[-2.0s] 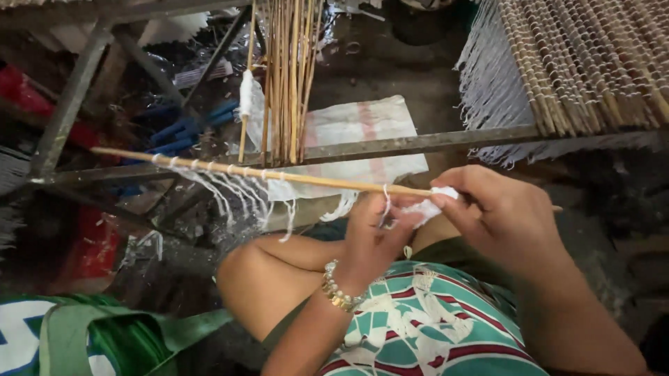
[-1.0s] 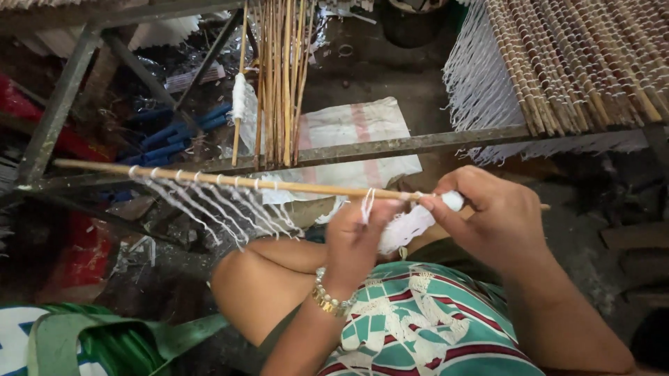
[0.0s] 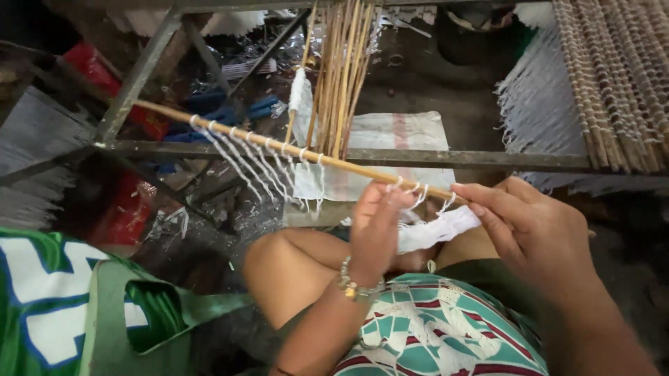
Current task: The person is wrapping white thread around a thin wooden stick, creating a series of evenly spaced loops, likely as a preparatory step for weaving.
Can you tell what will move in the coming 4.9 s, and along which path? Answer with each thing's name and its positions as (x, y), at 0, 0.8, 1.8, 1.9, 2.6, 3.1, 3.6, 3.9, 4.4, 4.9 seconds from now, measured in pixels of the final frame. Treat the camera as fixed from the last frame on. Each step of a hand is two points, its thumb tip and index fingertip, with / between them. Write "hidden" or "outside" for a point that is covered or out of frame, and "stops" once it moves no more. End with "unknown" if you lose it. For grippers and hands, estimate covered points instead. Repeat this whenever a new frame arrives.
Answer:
light wooden stick with many thread loops: (361, 170) (386, 171) (374, 172) (356, 172) (321, 163) (301, 155) (320, 161) (307, 150) (317, 167) (322, 162)
white thread bundle: (439, 229) (449, 216) (460, 221) (458, 226) (455, 222) (459, 218) (453, 219) (462, 220) (457, 216) (460, 221)
left hand: (402, 192)/(406, 198) (350, 174)/(358, 186) (404, 180)/(418, 175) (414, 183)/(422, 176) (433, 197)/(437, 209) (461, 214)/(453, 207) (415, 194)/(431, 197) (468, 218)/(464, 205) (443, 207)/(450, 209) (368, 183)/(379, 188)
right hand: (477, 206)/(460, 185) (484, 199)/(479, 186) (500, 194)/(497, 186) (512, 196)/(492, 181) (491, 196)/(476, 188) (481, 195)/(475, 190) (475, 201)/(483, 189) (479, 198)/(484, 181) (473, 198)/(478, 186) (485, 196)/(495, 184)

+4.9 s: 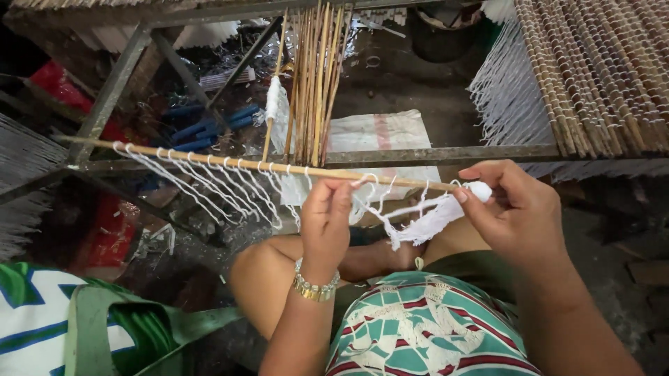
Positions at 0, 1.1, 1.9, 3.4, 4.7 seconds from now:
light wooden stick with many thread loops: (298, 170) (314, 162) (300, 139) (270, 150) (274, 177)
white thread bundle: (437, 218) (430, 205) (458, 193) (437, 214) (467, 243)
left hand: (345, 188)/(356, 192) (323, 175)/(337, 190) (414, 197)/(422, 181) (429, 195)/(430, 192) (395, 202)/(404, 195)
right hand: (459, 191)/(467, 179) (453, 180)/(459, 178) (482, 162)/(467, 161) (456, 183)/(446, 175) (442, 209)/(425, 199)

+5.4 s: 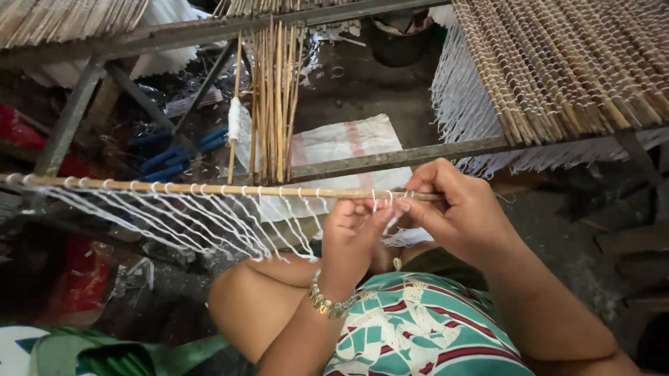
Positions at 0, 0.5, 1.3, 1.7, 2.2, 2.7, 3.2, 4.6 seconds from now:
light wooden stick with many thread loops: (219, 189) (193, 179) outside outside (473, 59) (479, 60) (477, 74) (477, 74)
white thread bundle: (412, 237) (412, 237) (412, 237) (412, 237) (412, 237) (412, 237) (458, 234) (340, 247)
left hand: (387, 214)/(374, 206) (333, 199)/(348, 215) (350, 242)/(356, 256) (349, 240)/(355, 252) (350, 241)/(354, 252) (348, 242)/(351, 252) (347, 246)/(353, 253) (348, 248)/(355, 239)
right hand: (404, 203)/(410, 188) (414, 198)/(398, 189) outside (531, 75)/(520, 64) (491, 136)/(487, 120) (496, 129)/(494, 127) (498, 238)/(496, 245) (289, 129)/(294, 127)

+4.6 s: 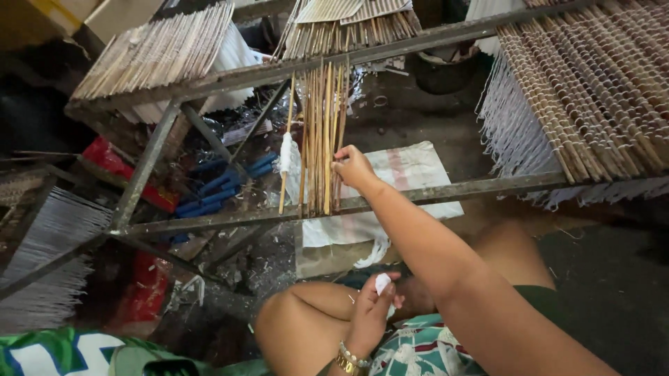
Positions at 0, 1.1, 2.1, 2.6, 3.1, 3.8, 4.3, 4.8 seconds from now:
white thread bundle: (384, 286) (330, 244) (373, 237) (392, 258) (317, 254) (420, 258) (428, 256) (433, 256)
pinkish-brown wooden stick: (341, 136) hidden (522, 266) (516, 252) (349, 238) (388, 241) (382, 238) (379, 235)
left hand: (391, 284)/(399, 275) (323, 239)/(323, 223) (369, 240)/(363, 220) (377, 245)/(374, 236) (336, 251)/(324, 240) (340, 248)/(343, 231) (412, 256)/(413, 246) (427, 248)/(415, 248)
right hand: (334, 161)/(338, 159) (508, 191)/(501, 185) (452, 257)/(463, 253) (449, 255)/(462, 252) (510, 236)/(519, 227) (440, 240)/(428, 230) (442, 249)/(432, 236) (439, 243)/(437, 238)

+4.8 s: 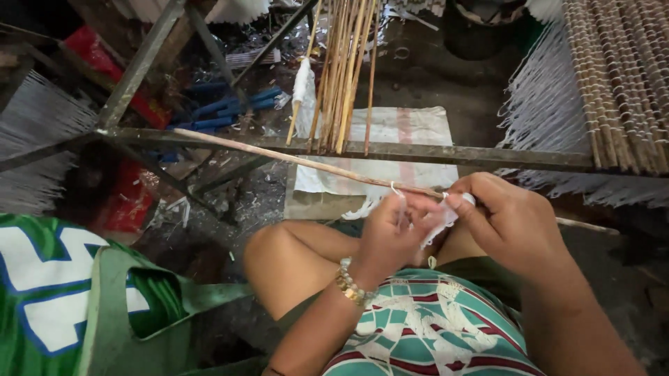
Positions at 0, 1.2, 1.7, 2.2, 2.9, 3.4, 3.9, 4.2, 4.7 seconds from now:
white thread bundle: (443, 216) (445, 220) (441, 220) (444, 222) (448, 225) (448, 210) (483, 213) (504, 211) (489, 219)
pinkish-brown wooden stick: (395, 186) (383, 183) (383, 191) (404, 188) (409, 180) (449, 180) (471, 176) (476, 165) (474, 182)
left hand: (441, 207)/(427, 205) (422, 208)/(429, 202) (428, 208)/(430, 211) (409, 201)/(413, 195) (378, 186)/(395, 201) (292, 166)/(300, 171) (300, 162)/(310, 169) (308, 165)/(319, 181) (405, 204)/(408, 208)
right hand: (455, 204)/(454, 199) (455, 204)/(460, 201) (457, 205)/(459, 202) (463, 201)/(468, 200) (464, 195)/(467, 197) (488, 192)/(497, 188) (520, 182)/(528, 181) (543, 177)/(547, 174) (502, 194)/(510, 187)

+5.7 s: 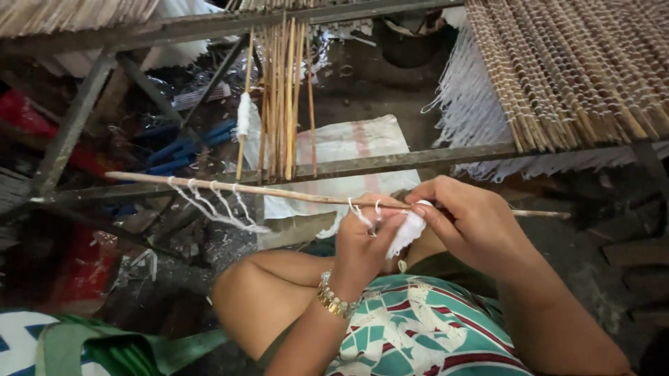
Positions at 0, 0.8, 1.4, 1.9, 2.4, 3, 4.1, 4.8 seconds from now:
white thread bundle: (408, 231) (405, 229) (408, 228) (395, 226) (442, 208) (400, 220) (397, 231) (401, 227)
pinkish-brown wooden stick: (340, 200) (344, 203) (365, 195) (383, 190) (408, 141) (391, 186) (301, 205) (284, 188)
left hand: (401, 211)/(404, 209) (394, 213)/(397, 217) (340, 206)/(346, 207) (272, 194)/(284, 203) (293, 225)/(312, 235) (354, 209)/(366, 209) (365, 212)/(366, 221) (381, 211)/(386, 210)
right hand: (418, 206)/(414, 197) (411, 212)/(418, 204) (420, 201)/(430, 200) (421, 196)/(428, 193) (454, 150)/(466, 151) (426, 190)/(429, 188) (415, 210)/(418, 205) (423, 204)/(415, 195)

